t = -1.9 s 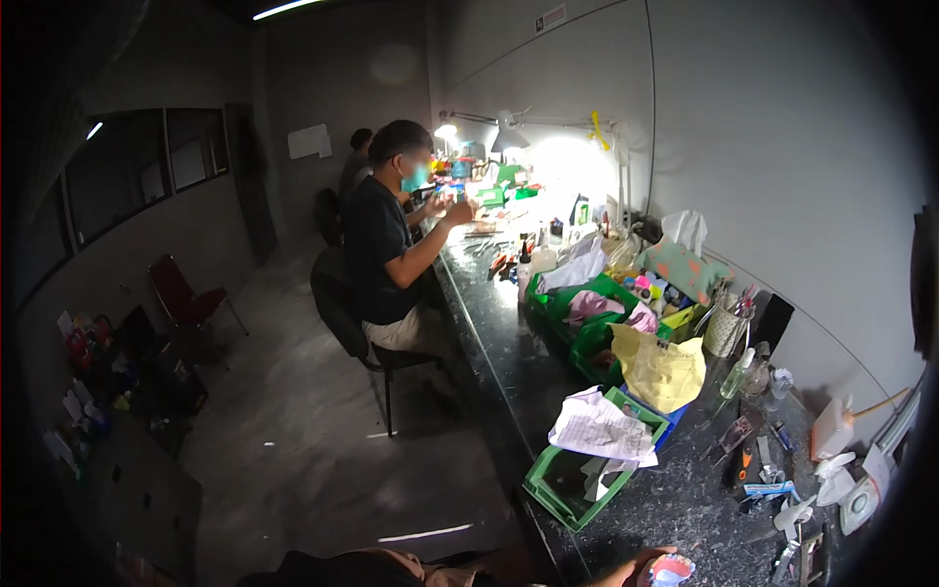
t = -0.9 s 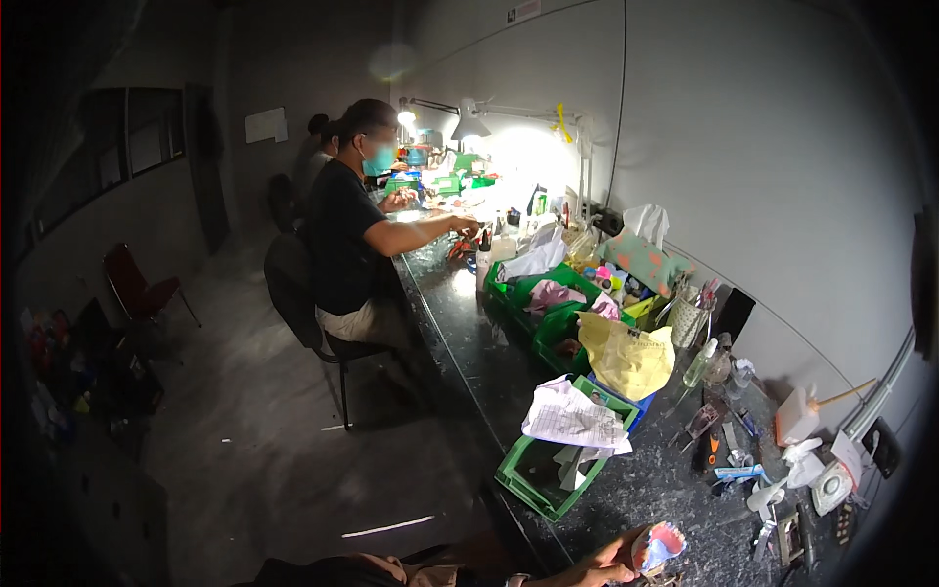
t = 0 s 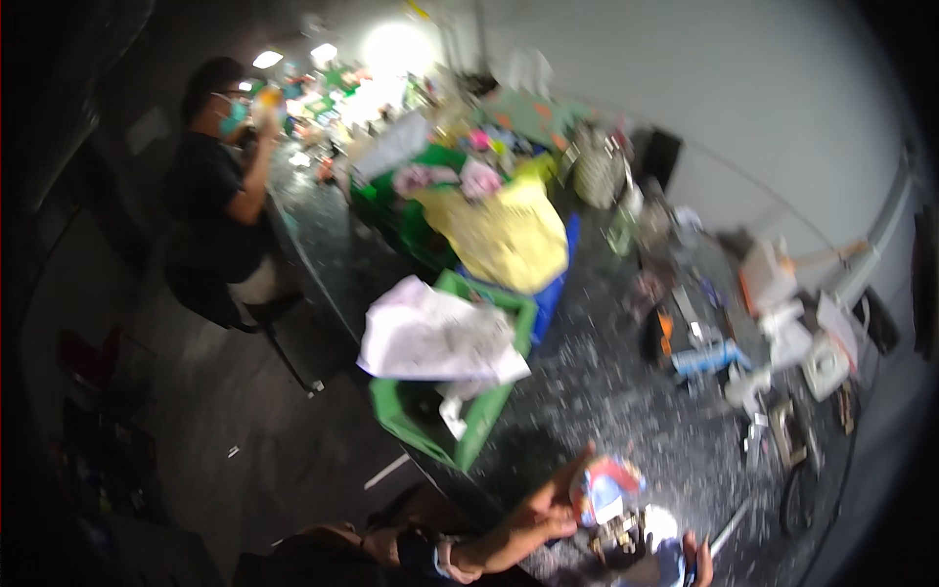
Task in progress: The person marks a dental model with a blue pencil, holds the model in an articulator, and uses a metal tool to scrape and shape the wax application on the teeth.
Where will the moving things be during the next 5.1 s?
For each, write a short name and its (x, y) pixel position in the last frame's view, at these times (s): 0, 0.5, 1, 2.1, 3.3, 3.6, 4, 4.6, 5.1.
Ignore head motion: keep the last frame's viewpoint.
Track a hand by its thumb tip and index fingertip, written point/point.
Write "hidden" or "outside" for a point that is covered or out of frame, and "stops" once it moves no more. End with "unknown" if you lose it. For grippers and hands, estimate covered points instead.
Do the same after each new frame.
dental model in articulator: (625, 525) (609, 533) (624, 548) outside (590, 543) (598, 546) stops
blue pencil: (694, 565) (676, 571) (679, 575) outside outside outside outside stops
left hand: (575, 521)/(581, 450) (559, 512)/(570, 446) (567, 518)/(585, 460) outside/(620, 541) (571, 558)/(593, 544) (573, 559)/(596, 553) (577, 557)/(598, 557) (583, 563)/(608, 552) (581, 553)/(597, 547)
right hand: outside/(699, 541) outside/(676, 550) outside/(682, 549) outside/(645, 564) outside outside stops

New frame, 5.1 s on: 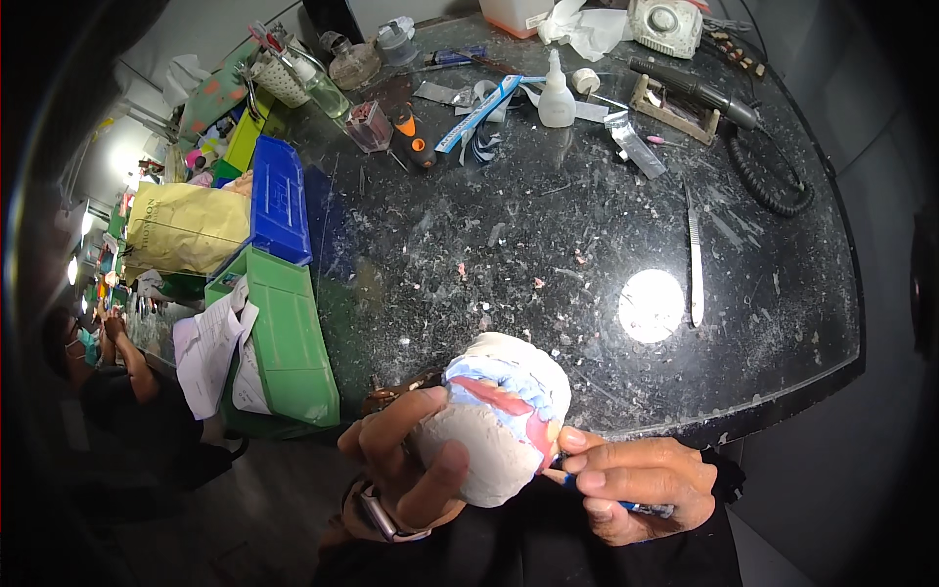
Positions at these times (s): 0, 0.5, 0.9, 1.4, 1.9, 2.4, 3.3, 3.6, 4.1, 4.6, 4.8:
dental model in articulator: (496, 417) (498, 404) (491, 402) (512, 453) (486, 537) (484, 536) (478, 539) (470, 544) (474, 538) (474, 533) (475, 530)
blue pencil: (607, 493) (611, 467) (596, 474) (623, 509) (598, 551) (575, 570) (575, 569) (573, 567) (577, 564) (570, 563) (565, 561)
left hand: (504, 432)/(458, 442) (519, 435)/(453, 407) (514, 425)/(452, 407) (506, 472)/(463, 489) (487, 571)/(471, 481) (492, 570)/(460, 483) (501, 562)/(450, 484) (498, 537)/(449, 486) (489, 541)/(440, 481) (511, 513)/(446, 477) (489, 569)/(453, 480)
right hand: (569, 507)/(584, 472) (583, 481)/(597, 446) (565, 486)/(575, 455) (610, 530)/(601, 495) (594, 558)/(586, 542) (543, 566)/(549, 563) (540, 573)/(549, 563) (539, 574)/(543, 565) (538, 576)/(539, 563) (534, 568)/(537, 553) (536, 568)/(539, 553)

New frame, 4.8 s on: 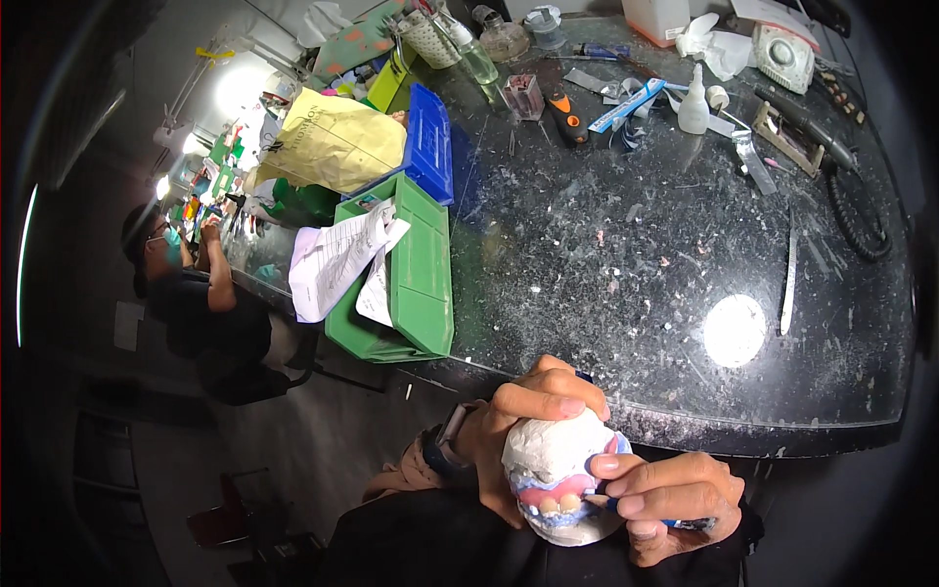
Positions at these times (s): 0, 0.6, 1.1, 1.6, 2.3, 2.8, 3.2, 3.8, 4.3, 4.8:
dental model in articulator: (565, 475) (576, 464) (581, 460) (589, 470) (619, 475) (626, 477) (635, 478) (630, 474) (625, 486) (601, 498)
blue pencil: (648, 514) (673, 486) (700, 481) (737, 459) (712, 439) (705, 425) (702, 413) (697, 400) (686, 407) (660, 433)
left hand: (553, 526)/(572, 412) (556, 506)/(582, 393) (562, 503)/(588, 388) (560, 528)/(598, 388) (565, 565)/(640, 400) (566, 567)/(646, 397) (537, 581)/(659, 410) (553, 567)/(697, 415) (567, 563)/(626, 398) (557, 531)/(612, 412)
right hand: (621, 517)/(626, 503) (656, 505)/(656, 477) (706, 501)/(701, 466) (711, 500)/(718, 474) (640, 582)/(690, 424) outside/(684, 414) outside/(695, 400) (682, 568)/(685, 385) (614, 570)/(673, 380) (572, 565)/(639, 400)

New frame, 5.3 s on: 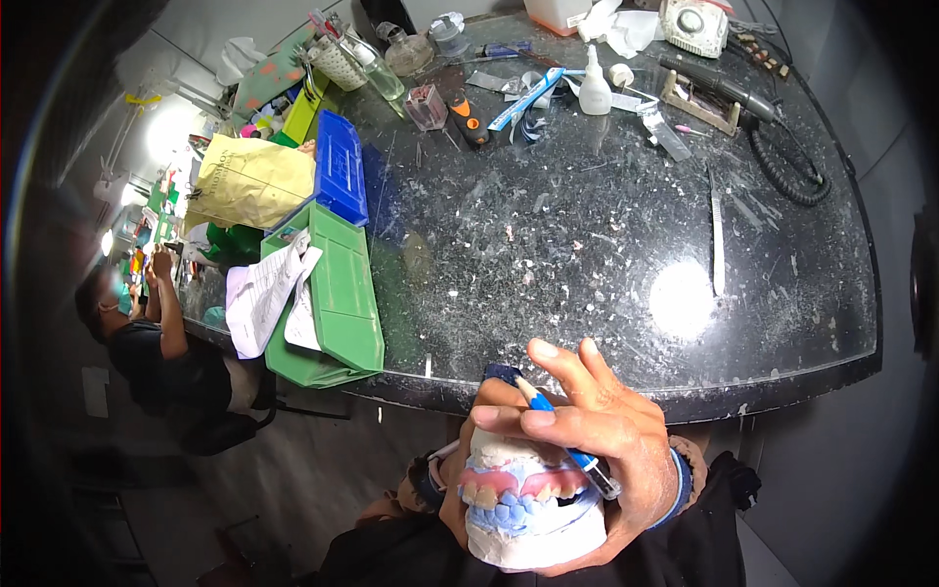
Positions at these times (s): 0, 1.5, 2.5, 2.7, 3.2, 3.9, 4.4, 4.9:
dental model in articulator: (530, 497) (542, 466) (545, 481) (548, 463) (544, 418) (552, 411) (550, 416) (559, 395)
blue pencil: (566, 436) (648, 399) (642, 418) (648, 398) (722, 391) (630, 414) (630, 425) (714, 333)
left hand: (518, 407)/(543, 412) (536, 515)/(566, 388) (559, 511)/(576, 414) (554, 508)/(573, 393) (549, 478)/(562, 325) (553, 466)/(563, 312) (547, 464)/(561, 313) (560, 447)/(563, 304)
right hand: (520, 561)/(532, 412) (539, 536)/(649, 380) (559, 557)/(614, 432) (561, 539)/(616, 405) (684, 498)/(720, 387) (622, 432)/(618, 407) (617, 455)/(617, 425) (706, 353)/(706, 329)

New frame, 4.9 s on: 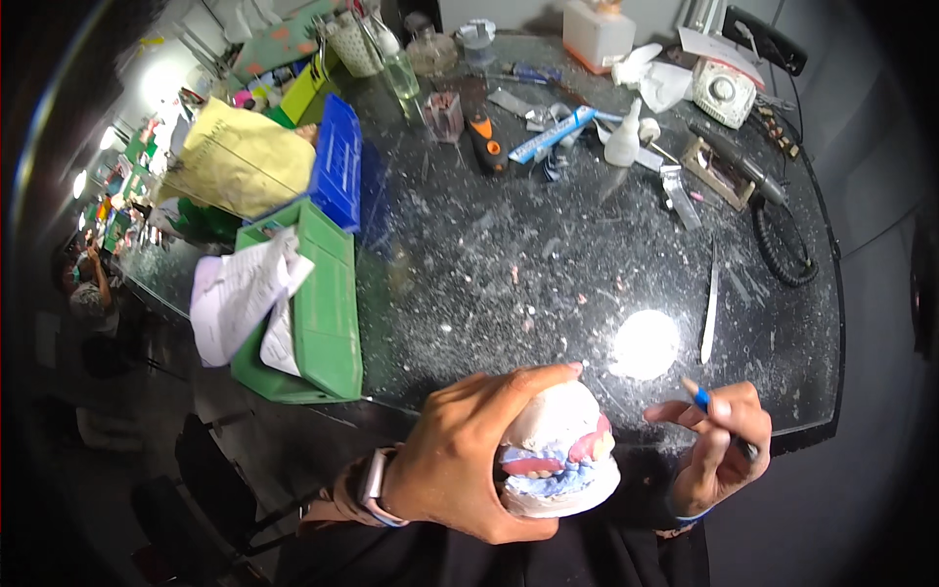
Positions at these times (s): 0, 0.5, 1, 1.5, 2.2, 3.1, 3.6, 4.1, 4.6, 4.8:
dental model in articulator: (558, 452) (557, 413) (545, 438) (546, 447) (551, 442) (482, 512) (474, 542) (464, 541) (463, 526) (465, 516)
blue pencil: (717, 415) (600, 317) stops
left hand: (548, 497)/(576, 368) (579, 506)/(535, 326) (419, 363)/(494, 317) (412, 375)/(484, 320) (390, 374)/(494, 314) (388, 461)/(495, 445) (397, 502)/(494, 469) (401, 517)/(480, 473) outside/(406, 476) (402, 576)/(387, 460)
right hand: (701, 427)/(705, 407) (522, 519)/(647, 392) (501, 522)/(671, 458) (506, 522)/(650, 488) (536, 541)/(703, 468) (494, 526)/(538, 464) (486, 521)/(508, 498) (470, 537)/(503, 501) outside/(460, 550) (442, 570)/(461, 544)

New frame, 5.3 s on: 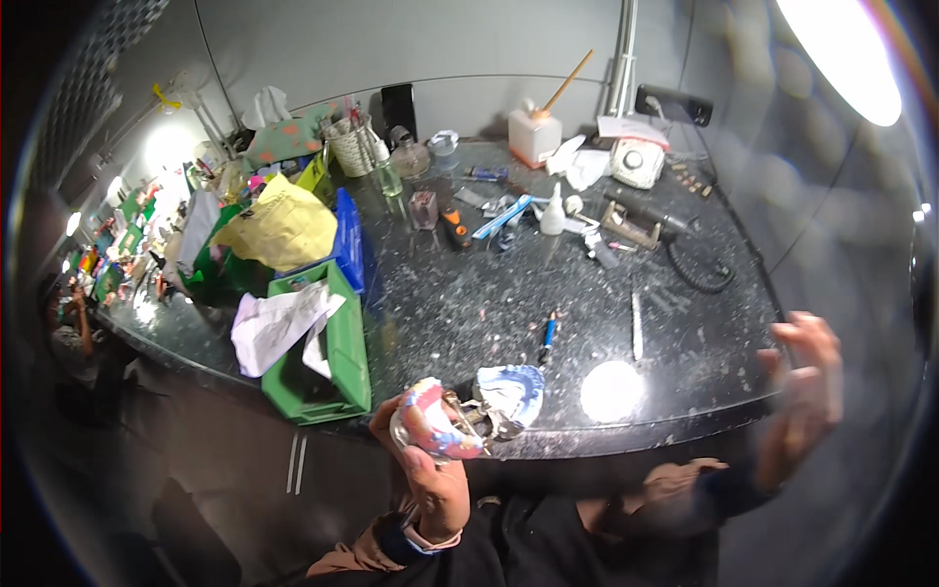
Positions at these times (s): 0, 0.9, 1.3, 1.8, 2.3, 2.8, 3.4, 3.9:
dental model in articulator: (464, 412) (462, 388) (457, 392) (465, 391) (475, 374) (447, 382) (422, 404) (420, 386)
left hand: (396, 449)/(402, 392) (460, 464)/(401, 387) (503, 460)/(413, 382) (489, 399)/(433, 358) (508, 403)/(438, 346) (493, 411)/(407, 356) (454, 461)/(380, 373) (418, 421)/(371, 347)
right hand: (810, 369)/(795, 322) (571, 258)/(575, 254) (571, 262)/(575, 258) (571, 265)/(575, 262) (566, 267)/(572, 264) (569, 260)/(575, 258) (560, 174)/(565, 169) (532, 169)/(546, 162)

